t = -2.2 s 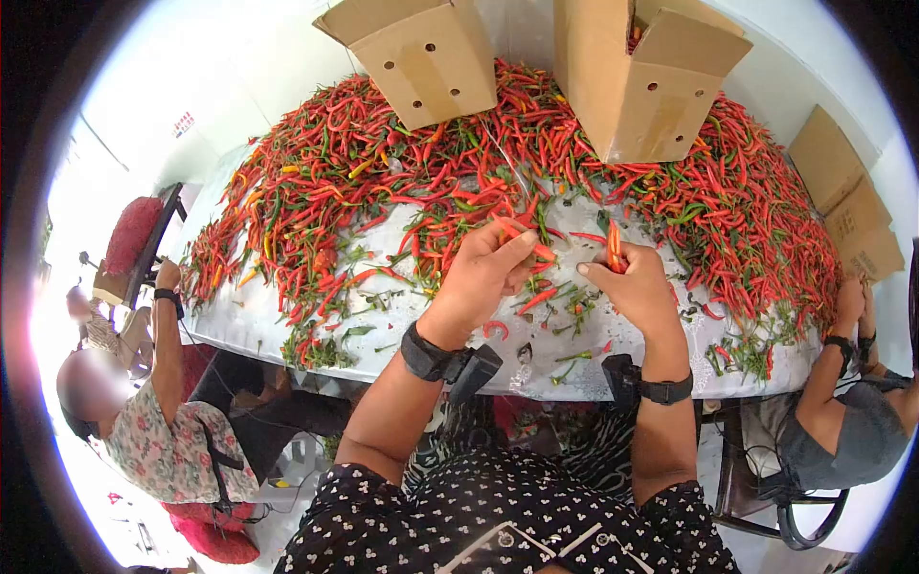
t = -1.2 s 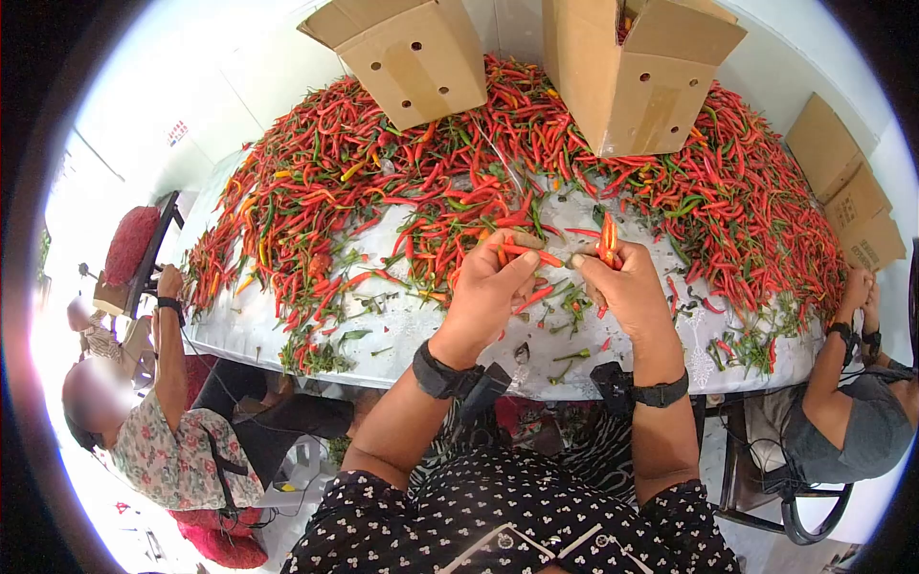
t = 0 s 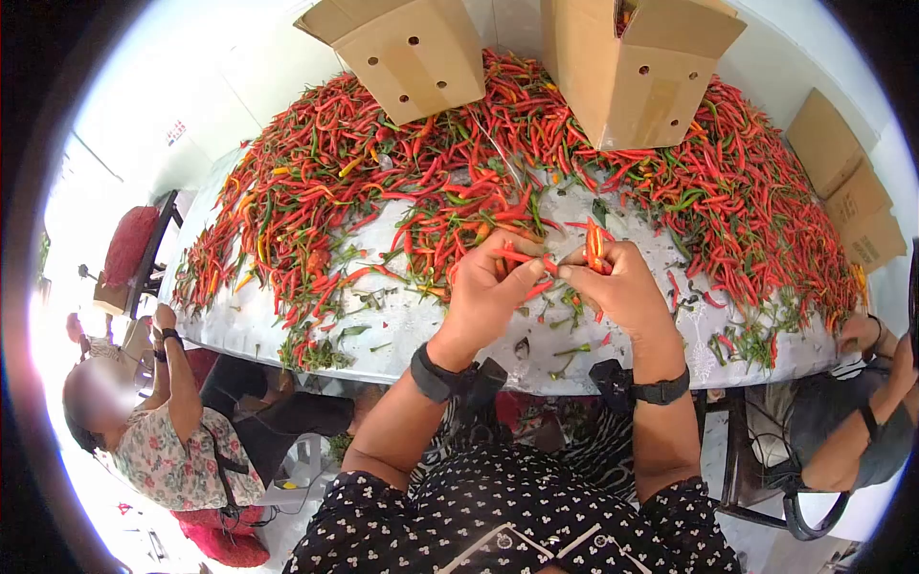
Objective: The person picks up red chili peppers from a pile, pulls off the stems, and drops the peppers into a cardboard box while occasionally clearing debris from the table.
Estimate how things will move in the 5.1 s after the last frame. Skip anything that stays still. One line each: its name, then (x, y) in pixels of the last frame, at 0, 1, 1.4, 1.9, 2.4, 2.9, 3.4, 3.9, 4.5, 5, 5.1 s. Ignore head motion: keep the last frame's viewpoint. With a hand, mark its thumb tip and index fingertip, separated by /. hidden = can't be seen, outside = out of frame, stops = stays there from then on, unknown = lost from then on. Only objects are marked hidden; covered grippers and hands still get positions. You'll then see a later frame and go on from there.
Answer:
bunch of red chili peppers: (596, 248) (641, 231) (602, 240) (583, 254) (584, 260) (621, 250) (622, 252) (588, 251) (594, 248) stops
left hand: (534, 260)/(536, 250) (548, 288)/(539, 273) (540, 245)/(547, 239) (546, 248)/(544, 256) (543, 252)/(546, 265) (535, 276)/(518, 282) (525, 294)/(516, 280) (546, 276)/(540, 270) (544, 272)/(543, 263) (554, 290)/(547, 286) (550, 281)/(545, 278)
right hand: (564, 271)/(564, 272) (610, 234)/(605, 241) (570, 256)/(571, 257) (558, 281)/(561, 277) (561, 286)/(558, 273) (612, 224)/(601, 237) (620, 217)/(608, 227) (556, 265)/(560, 254) (564, 254)/(564, 259) (580, 245)/(578, 246) (572, 250)/(572, 248)

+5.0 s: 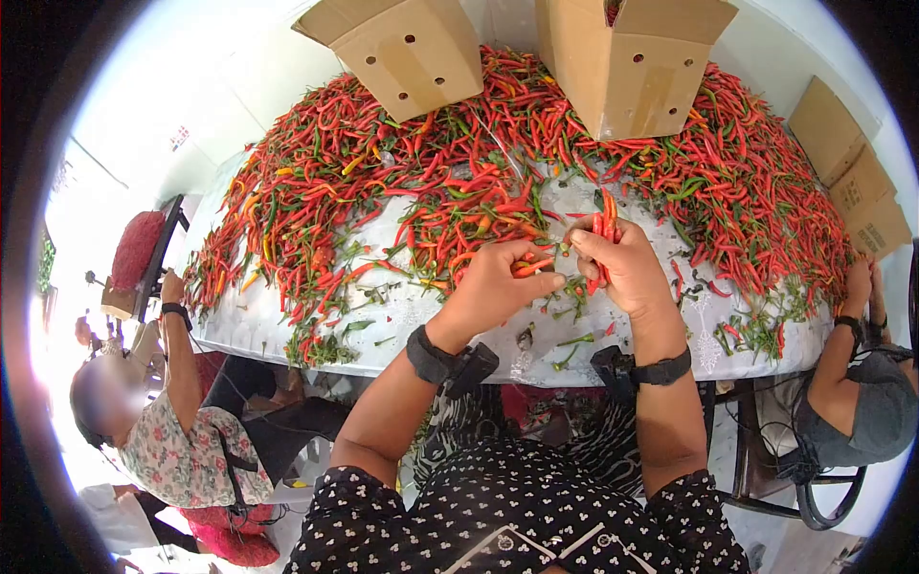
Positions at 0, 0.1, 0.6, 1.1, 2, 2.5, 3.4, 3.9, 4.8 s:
bunch of red chili peppers: (603, 234) (598, 233) (600, 232) (594, 231) (612, 239) (599, 233) (611, 230) (626, 229) (621, 226)
orange-red chili pepper: (533, 267) (529, 259) (523, 251) (530, 257) hidden hidden hidden hidden hidden
left hand: (554, 278)/(547, 275) (550, 269)/(546, 267) (543, 259)/(546, 256) (551, 257)/(548, 252) (511, 269)/(508, 258) (543, 245)/(536, 241) (556, 268)/(554, 272) (560, 259)/(559, 265) (533, 257)/(529, 243)
right hand: (578, 232)/(576, 233) (571, 237)/(571, 236) (570, 232)/(570, 236) (562, 235)/(569, 241) (596, 218)/(590, 222) (576, 224)/(576, 230) (590, 221)/(587, 221) (612, 210)/(608, 215) (602, 210)/(597, 220)

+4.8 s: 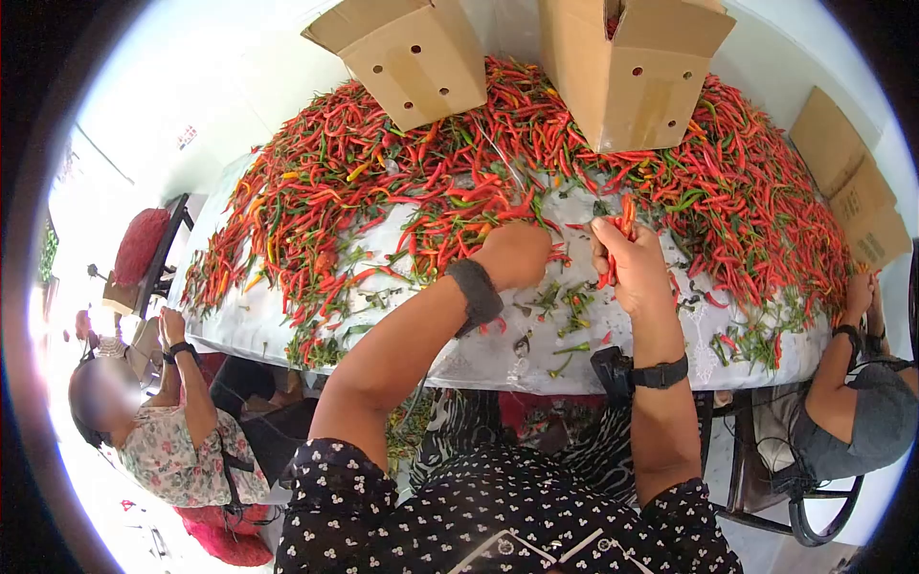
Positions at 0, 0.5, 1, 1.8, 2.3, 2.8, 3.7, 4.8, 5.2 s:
bunch of red chili peppers: (617, 237) (600, 239) (595, 235) (623, 224) (607, 248) (579, 245) (586, 242) (605, 245) (563, 261)
left hand: (532, 266)/(529, 253) (558, 256)/(546, 267) (552, 241)/(542, 245) outside (499, 223)/(495, 210) (522, 254)/(518, 237) (531, 258)/(531, 253) (526, 237)/(524, 240) (537, 231)/(525, 248)
right hand: (599, 220)/(594, 230) (573, 244)/(572, 242) (566, 241)/(580, 241) (604, 215)/(603, 222) (598, 229)/(594, 227) (554, 241)/(557, 239) (563, 237)/(564, 239) (599, 223)/(595, 220) (539, 262)/(547, 260)

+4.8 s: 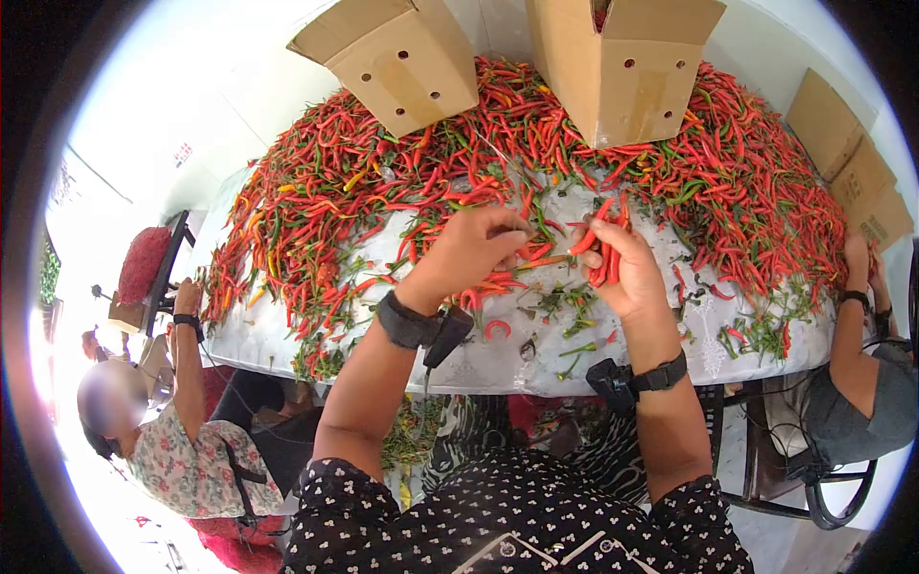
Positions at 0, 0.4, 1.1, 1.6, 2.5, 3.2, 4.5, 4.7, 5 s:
bunch of red chili peppers: (606, 244) (563, 263) (558, 266) (594, 245) (594, 243) (617, 246) (619, 246) (620, 243) (598, 245)
left hand: (525, 240)/(523, 243) (535, 234)/(525, 251) (528, 231)/(529, 257) (527, 255)/(534, 245) (544, 244)/(551, 246) (527, 237)/(538, 232) (535, 265)/(526, 256) (550, 247)/(539, 247) (563, 259)/(552, 249)
right hand: (598, 222)/(594, 219) (539, 266)/(548, 262) (538, 276)/(540, 265) (579, 231)/(572, 228) (578, 228)/(576, 227) (624, 212)/(610, 212) (622, 216)/(616, 216) (614, 219)/(609, 220) (577, 232)/(579, 229)

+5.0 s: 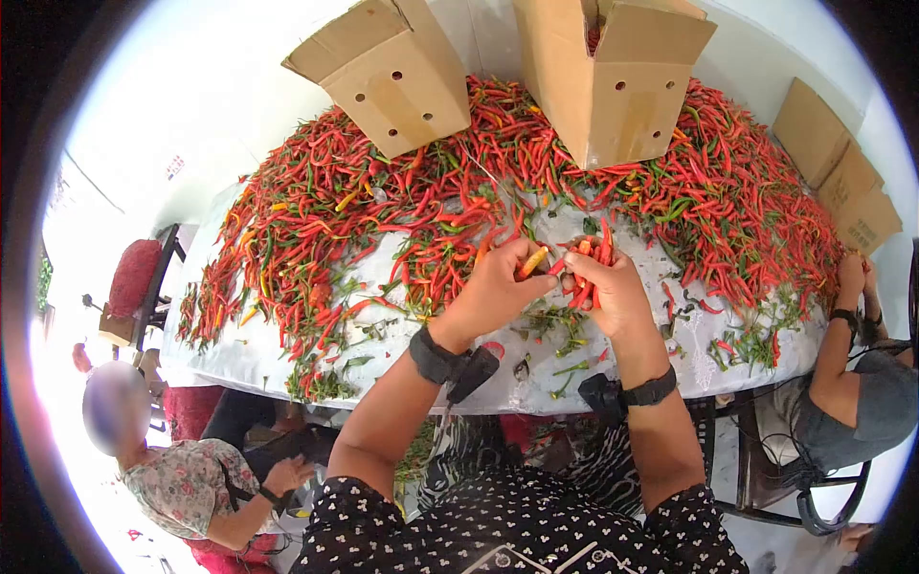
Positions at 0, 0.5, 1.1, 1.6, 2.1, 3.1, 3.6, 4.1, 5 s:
bunch of red chili peppers: (590, 267) (590, 264) (578, 274) outside hidden hidden hidden hidden hidden
small bunch of red chili peppers: hidden hidden hidden hidden hidden (542, 251) (540, 283) (534, 294) (566, 287)
yellow chili pepper: (533, 261) (521, 259) (517, 274) (507, 261) (501, 259) (453, 318) (455, 320) (479, 344) (483, 312)
left hand: (556, 281)/(545, 272) (544, 277)/(538, 278) (542, 289)/(542, 287) (533, 272)/(542, 264) (532, 275)/(527, 277) (477, 321)/(482, 317) (484, 317)/(489, 318) (482, 354)/(474, 342) (511, 302)/(509, 292)
right hand: (570, 254)/(572, 252) (573, 248)/(572, 241) (578, 249)/(568, 249) outside (661, 145)/(662, 132) (536, 256)/(541, 258) (537, 279)/(530, 279) (522, 298)/(518, 301) (550, 270)/(548, 273)

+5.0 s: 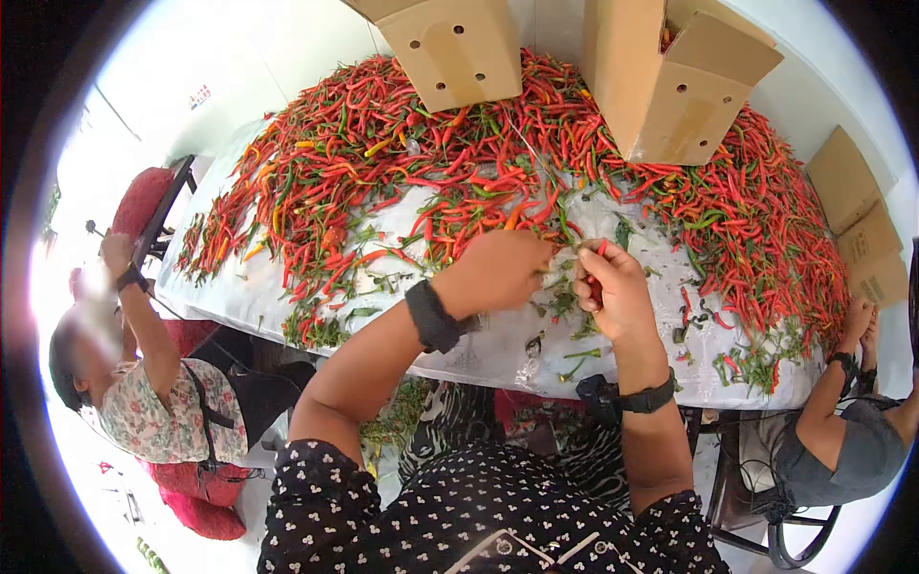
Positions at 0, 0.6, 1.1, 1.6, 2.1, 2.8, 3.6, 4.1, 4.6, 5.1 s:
small bunch of red chili peppers: (597, 270) (571, 275) (586, 279) (564, 278) (569, 276) (592, 256) (572, 273) (571, 271) (581, 267) (588, 274)
yellow chili pepper: (510, 280) (520, 255) (500, 259) (474, 286) (499, 301) (380, 276) (479, 264) (500, 279) (474, 292) hidden
curled red chili pepper: hidden hidden hidden hidden (530, 271) (574, 241) hidden hidden hidden hidden
left hand: (538, 275)/(538, 265) (541, 267)/(533, 267) (519, 280)/(522, 263) (482, 294)/(468, 286) (512, 302)/(508, 292) (386, 279)/(387, 273) (500, 280)/(494, 278) (526, 290)/(520, 288) (511, 300)/(507, 299) (481, 296)/(468, 280)
right hand: (584, 250)/(582, 252) (542, 283)/(540, 289) (589, 248)/(575, 266) (545, 275)/(544, 289) (538, 280)/(533, 274) (577, 256)/(572, 248) (539, 278)/(538, 267) (543, 274)/(544, 272) (561, 263)/(558, 268) (576, 256)/(574, 258)

